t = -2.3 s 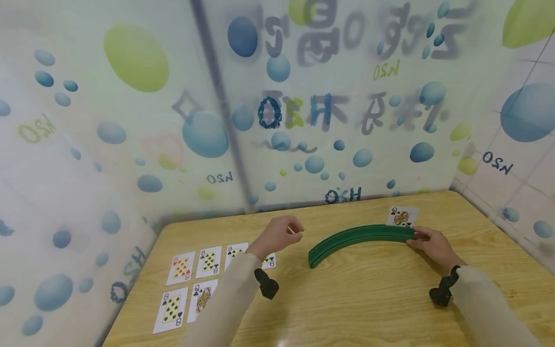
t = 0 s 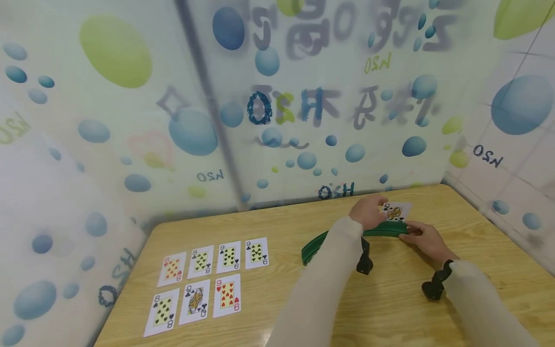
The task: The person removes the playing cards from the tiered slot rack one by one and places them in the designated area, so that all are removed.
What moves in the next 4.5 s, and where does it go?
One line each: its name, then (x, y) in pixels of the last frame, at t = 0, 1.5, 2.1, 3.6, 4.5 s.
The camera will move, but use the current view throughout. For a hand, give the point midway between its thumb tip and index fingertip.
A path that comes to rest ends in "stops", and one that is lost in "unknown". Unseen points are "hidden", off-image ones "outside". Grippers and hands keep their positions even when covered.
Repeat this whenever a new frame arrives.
queen of spades playing card: (395, 213) (384, 214) (371, 214) (295, 259) (260, 286)
left hand: (384, 208) (369, 211) (354, 205) (281, 244) (247, 268)

